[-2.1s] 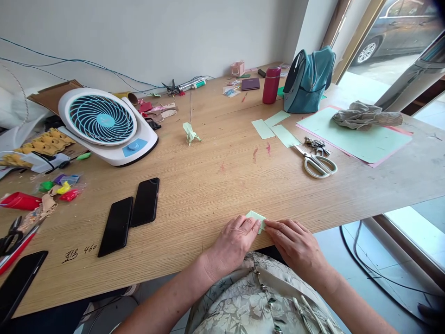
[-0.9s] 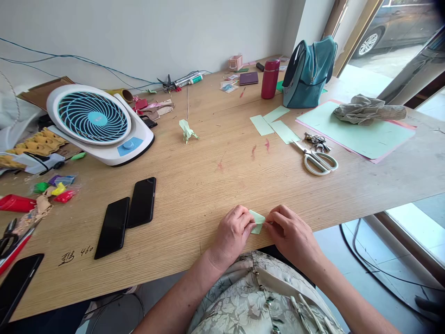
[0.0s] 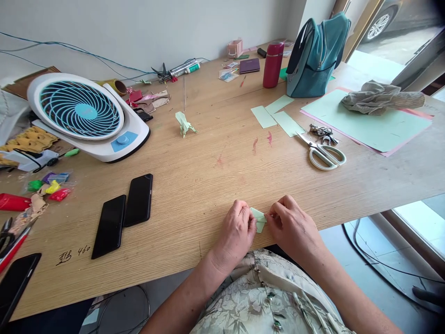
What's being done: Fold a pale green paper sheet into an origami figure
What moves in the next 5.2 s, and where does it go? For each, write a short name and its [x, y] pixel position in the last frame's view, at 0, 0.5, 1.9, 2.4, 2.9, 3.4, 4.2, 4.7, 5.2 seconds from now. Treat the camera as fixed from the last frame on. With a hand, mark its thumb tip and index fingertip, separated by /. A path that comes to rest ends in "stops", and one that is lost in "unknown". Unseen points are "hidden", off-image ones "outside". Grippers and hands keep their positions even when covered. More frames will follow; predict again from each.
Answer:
partly folded pale green origami paper: [258, 219] [258, 219] [260, 219] [256, 219] [255, 219] [257, 228] [267, 226] [262, 230] [261, 235]
left hand: [253, 218]/[255, 222] [253, 218]/[255, 221] [253, 216]/[250, 221] [251, 217]/[251, 210] [251, 216]/[251, 210] [255, 225]/[255, 220] [274, 223]/[266, 220] [269, 223]/[257, 226] [267, 223]/[252, 229]
right hand: [270, 213]/[274, 222] [270, 212]/[276, 222] [271, 237]/[263, 220] [272, 234]/[266, 219] [271, 239]/[266, 221] [276, 240]/[268, 224] [264, 233]/[272, 235] [258, 236]/[269, 238] [260, 238]/[265, 242]

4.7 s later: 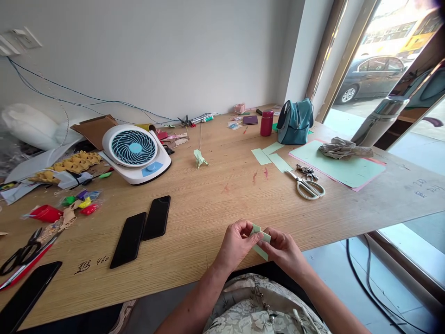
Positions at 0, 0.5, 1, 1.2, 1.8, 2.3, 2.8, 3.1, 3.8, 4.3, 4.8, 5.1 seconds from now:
partly folded pale green origami paper: [260, 239] [260, 242] [261, 244] [258, 246] [254, 212] [250, 216] [249, 215] [249, 216] [248, 214] [249, 218] [250, 221] [250, 223]
left hand: [266, 233]/[257, 237] [264, 232]/[253, 239] [264, 230]/[255, 239] [260, 227]/[252, 235] [244, 204]/[245, 206] [249, 210]/[243, 216] [249, 210]/[244, 214] [251, 212]/[244, 215] [249, 212]/[240, 216] stops
right hand: [257, 243]/[266, 249] [258, 242]/[263, 251] [259, 241]/[265, 252] [257, 240]/[265, 250] [251, 208]/[260, 216] [246, 215]/[254, 220] [246, 215]/[257, 222] [245, 216]/[258, 223] [246, 216]/[258, 224] [244, 219]/[259, 226] stops

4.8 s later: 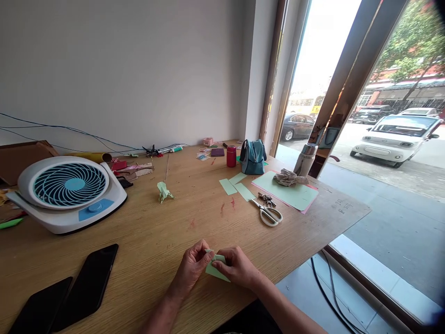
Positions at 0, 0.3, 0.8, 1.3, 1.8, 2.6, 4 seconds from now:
partly folded pale green origami paper: [218, 265] [217, 268] [219, 260] [218, 258] stops
left hand: [215, 250]/[207, 260] [215, 251]/[208, 260] [214, 248]/[215, 253] [214, 250]/[215, 253] [211, 249]/[213, 248] [213, 253]/[213, 253] [213, 250]/[212, 248]
right hand: [211, 265]/[226, 271] [213, 265]/[225, 271] [215, 256]/[226, 265] [214, 258]/[223, 266] [213, 258]/[215, 262] [221, 253]/[218, 254] [218, 254]/[222, 263]

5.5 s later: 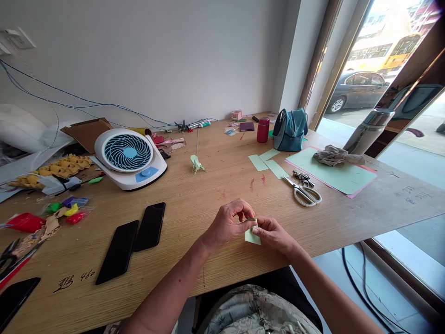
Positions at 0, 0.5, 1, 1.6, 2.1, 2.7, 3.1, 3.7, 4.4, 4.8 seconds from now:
partly folded pale green origami paper: [252, 232] [254, 228] [256, 222] [260, 214] [259, 213] stops
left hand: [256, 222]/[252, 222] [252, 217]/[249, 217] [254, 215]/[256, 215] [255, 213]/[257, 212] [256, 208]/[253, 211] [254, 209]/[253, 209] [258, 213]/[255, 213] [259, 214]/[256, 211] [257, 214]/[256, 216] [258, 214]/[254, 218]
right hand: [254, 230]/[249, 233] [255, 225]/[253, 231] [258, 218]/[256, 226] [262, 210]/[255, 215] [261, 213]/[256, 212] [255, 215]/[254, 215] [254, 217]/[250, 220] [254, 219]/[250, 217] [254, 220]/[250, 220] [254, 219]/[252, 224]

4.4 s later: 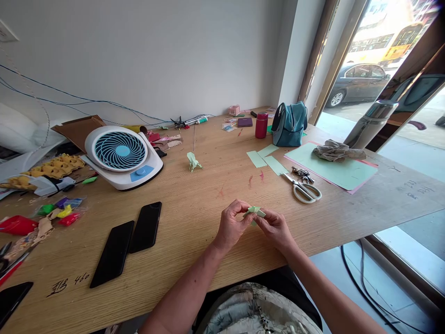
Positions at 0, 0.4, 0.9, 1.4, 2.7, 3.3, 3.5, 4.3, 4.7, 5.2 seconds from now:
partly folded pale green origami paper: [255, 212] [255, 213] [252, 218] [252, 218] [251, 222] [254, 216] [252, 218] [246, 209] [246, 206] [250, 209]
left hand: [255, 213]/[254, 215] [256, 213]/[252, 217] [254, 213]/[248, 219] [254, 211]/[247, 218] [252, 208]/[252, 214] [252, 211]/[245, 217] [248, 208]/[246, 215] [244, 203]/[239, 212] [250, 208]/[243, 215] [252, 211]/[244, 218]
right hand: [252, 219]/[248, 219] [251, 219]/[250, 224] [250, 221]/[251, 229] [250, 220]/[251, 229] [247, 223]/[255, 231] [250, 217]/[254, 225] [250, 218]/[252, 227] [246, 221]/[244, 230] stops

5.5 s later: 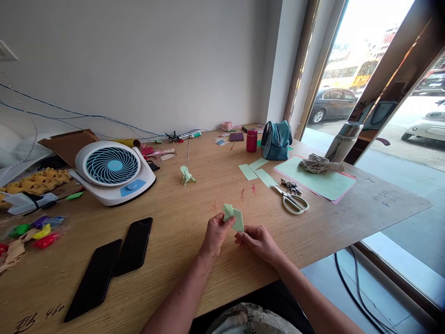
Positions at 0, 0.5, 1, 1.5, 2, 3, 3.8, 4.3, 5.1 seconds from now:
partly folded pale green origami paper: [235, 218] [231, 215] [241, 227] [242, 225] [241, 233] [240, 235] [245, 230] [242, 225] [235, 221]
left hand: [237, 217]/[230, 225] [232, 214]/[226, 222] [244, 226]/[239, 230] [243, 222]/[239, 228] [244, 224]/[238, 230] [239, 218]/[234, 226] [246, 225]/[241, 229] [243, 222]/[240, 226] [236, 219]/[238, 211]
right hand: [237, 233]/[237, 244] [240, 229]/[245, 247] [243, 227]/[236, 244] [241, 233]/[237, 244] [239, 235]/[240, 247] [236, 238]/[244, 250] [239, 230]/[242, 243] [238, 232]/[238, 244] [248, 227]/[244, 226]

